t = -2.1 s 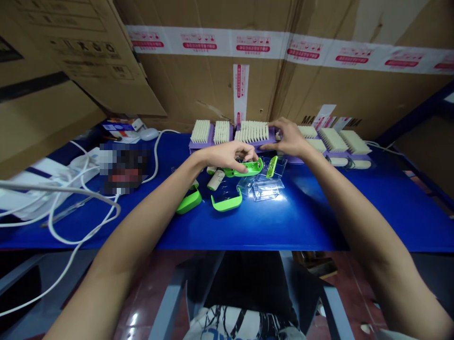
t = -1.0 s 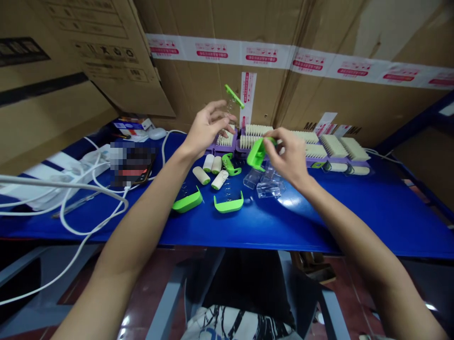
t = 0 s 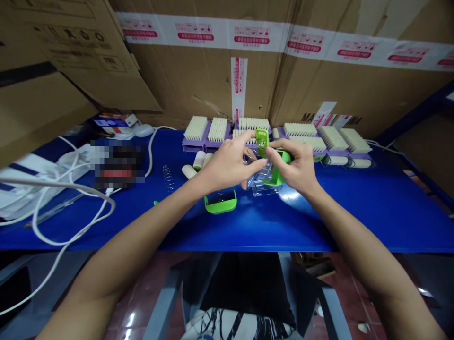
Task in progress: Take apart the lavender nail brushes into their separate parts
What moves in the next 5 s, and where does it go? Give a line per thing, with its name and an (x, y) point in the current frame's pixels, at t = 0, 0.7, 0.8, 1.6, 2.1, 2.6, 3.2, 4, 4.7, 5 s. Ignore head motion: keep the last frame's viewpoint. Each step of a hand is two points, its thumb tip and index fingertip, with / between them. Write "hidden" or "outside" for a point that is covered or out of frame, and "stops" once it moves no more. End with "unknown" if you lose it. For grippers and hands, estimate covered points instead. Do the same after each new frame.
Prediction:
small green slotted plate: (262, 141) (249, 142) (245, 143) (262, 143) (261, 146) (264, 154) (264, 150) (254, 159) (263, 154) (265, 153)
metal coil spring: (255, 144) (270, 150) (276, 149) (293, 142) (310, 161) (307, 182) (310, 163) (297, 175) (305, 173) (308, 170)
green U-shaped plastic cover: (279, 168) (280, 174) (278, 177) stops
left hand: (274, 163)/(269, 146) (253, 142)/(247, 139) (249, 140)/(244, 133) (269, 151)/(261, 137) (267, 164)/(261, 138) (271, 175)/(260, 146) (270, 159)/(272, 151) (259, 149)/(263, 159) (270, 169)/(278, 138) (271, 165)/(273, 137)
right hand: (265, 149)/(264, 154) (260, 149)/(260, 153) (258, 154)/(257, 151) (264, 151)/(267, 144) (263, 159)/(265, 147) (262, 163)/(267, 156) (263, 162)/(265, 147) (261, 166)/(258, 155) (265, 161)/(263, 150) (267, 166)/(264, 150)

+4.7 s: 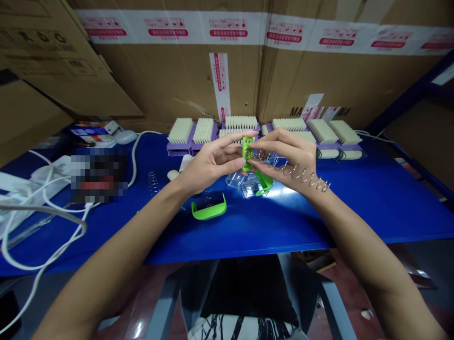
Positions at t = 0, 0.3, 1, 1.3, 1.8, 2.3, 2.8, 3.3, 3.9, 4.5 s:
small green slotted plate: (247, 154) (248, 153) (249, 148) (245, 160) (243, 163) (244, 152) (242, 155) (236, 157) (239, 149) (238, 151)
metal coil spring: (291, 171) (294, 167) (240, 123) (214, 112) (252, 107) (268, 106) (253, 196) (253, 202) (257, 199) (267, 182)
left hand: (254, 169)/(261, 136) (255, 165)/(256, 135) (258, 170)/(258, 140) (255, 160)/(252, 145) (248, 161)/(257, 146) (255, 159)/(255, 141) (250, 161)/(255, 148) (260, 171)/(248, 156) (253, 153)/(251, 148) (242, 160)/(247, 142)
right hand: (250, 161)/(246, 149) (251, 166)/(247, 149) (242, 171)/(252, 155) (248, 159)/(243, 155) (247, 169)/(249, 161) (246, 161)/(251, 157) (253, 140)/(253, 143) (242, 161)/(241, 156) (251, 155)/(247, 156) (245, 165)/(253, 155)

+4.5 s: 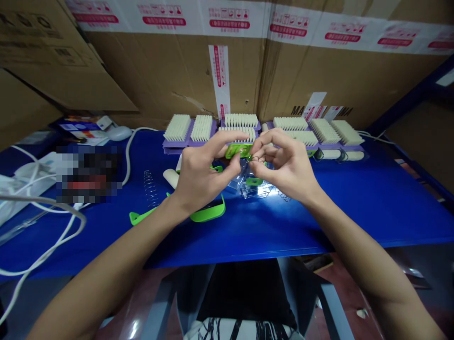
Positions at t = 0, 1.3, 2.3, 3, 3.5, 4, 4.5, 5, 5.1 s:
small green slotted plate: (239, 150) (243, 147) (245, 152) (247, 156) (244, 152) (248, 154) (241, 157) stops
metal coil spring: (270, 184) (257, 159) (259, 161) (265, 163) (263, 163) (257, 177) (251, 192) (245, 208) (251, 208)
left hand: (243, 160)/(249, 141) (248, 155)/(248, 144) (254, 164)/(250, 139) (256, 162)/(249, 156) (253, 159)/(237, 148) (254, 165)/(244, 149) (248, 161)/(240, 149) (244, 164)/(244, 142) (243, 165)/(245, 142)
right hand: (246, 166)/(254, 155) (249, 157)/(249, 150) (251, 163)/(253, 157) (255, 157)/(250, 160) (253, 154)/(245, 155) (254, 153)/(240, 147) (248, 159)/(240, 152) (246, 157)/(254, 165) (245, 160)/(252, 165)

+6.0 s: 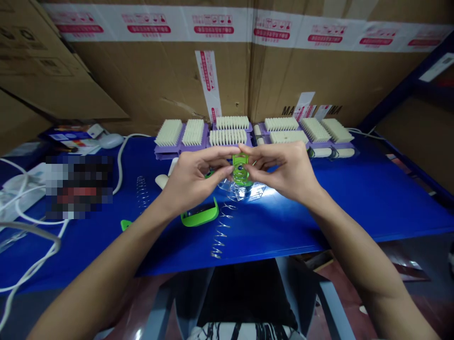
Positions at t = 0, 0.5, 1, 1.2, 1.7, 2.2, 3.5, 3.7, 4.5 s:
small green slotted plate: (241, 170) (239, 169) (238, 174) (239, 174) (236, 162) (233, 157) (235, 175) (239, 170) (232, 162)
metal coil spring: (226, 219) (243, 222) (241, 224) (250, 225) (235, 193) (226, 203) (220, 122) (234, 119) (257, 151)
left hand: (238, 169)/(244, 153) (239, 172)/(244, 161) (244, 174)/(235, 165) (246, 177)/(235, 166) (247, 169)/(226, 165) (242, 161)/(218, 155) (244, 163)/(239, 159) (244, 166)/(241, 152) (242, 170)/(236, 144)
right hand: (245, 167)/(235, 159) (242, 169)/(244, 176) (241, 172)/(232, 167) (241, 172)/(234, 168) (241, 168)/(230, 160) (231, 168)/(225, 146) (233, 178)/(237, 177) (236, 167)/(239, 169) (248, 158)/(253, 160)

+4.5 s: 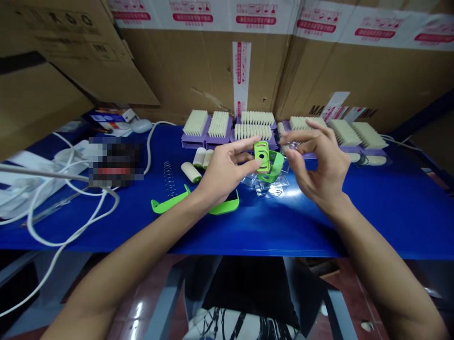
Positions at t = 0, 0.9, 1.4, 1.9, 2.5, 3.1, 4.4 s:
small green slotted plate: (262, 157) (252, 154) (260, 152) (263, 155) (264, 153) (270, 160) (279, 155)
metal coil spring: (294, 147) (283, 161) (280, 163) (284, 167) (290, 160) (287, 174) (293, 170)
left hand: (272, 166)/(267, 139) (264, 147)/(253, 139) (266, 152)/(259, 132) (273, 157)/(268, 144) (272, 159)/(269, 138) (273, 171)/(265, 166) (273, 165)/(274, 150)
right hand: (284, 154)/(286, 156) (273, 161)/(264, 147) (265, 167)/(263, 155) (265, 167)/(268, 162) (280, 159)/(274, 149) (279, 159)/(274, 162) (287, 154)/(273, 160)

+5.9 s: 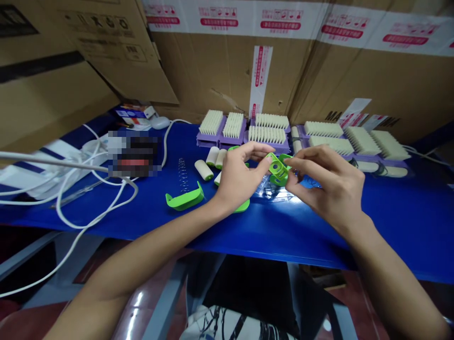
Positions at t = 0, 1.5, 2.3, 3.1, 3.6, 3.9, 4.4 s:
small green slotted plate: (277, 168) (284, 168) (289, 167) (280, 164) (283, 161) (289, 160) (288, 160)
metal coil spring: (297, 177) hidden (303, 176) (298, 172) stops
left hand: (276, 160)/(277, 154) (298, 156)/(283, 153) (293, 170)/(287, 155) (288, 162)/(276, 157) (293, 159)/(274, 155) (301, 161)/(276, 161) (297, 163)/(279, 150)

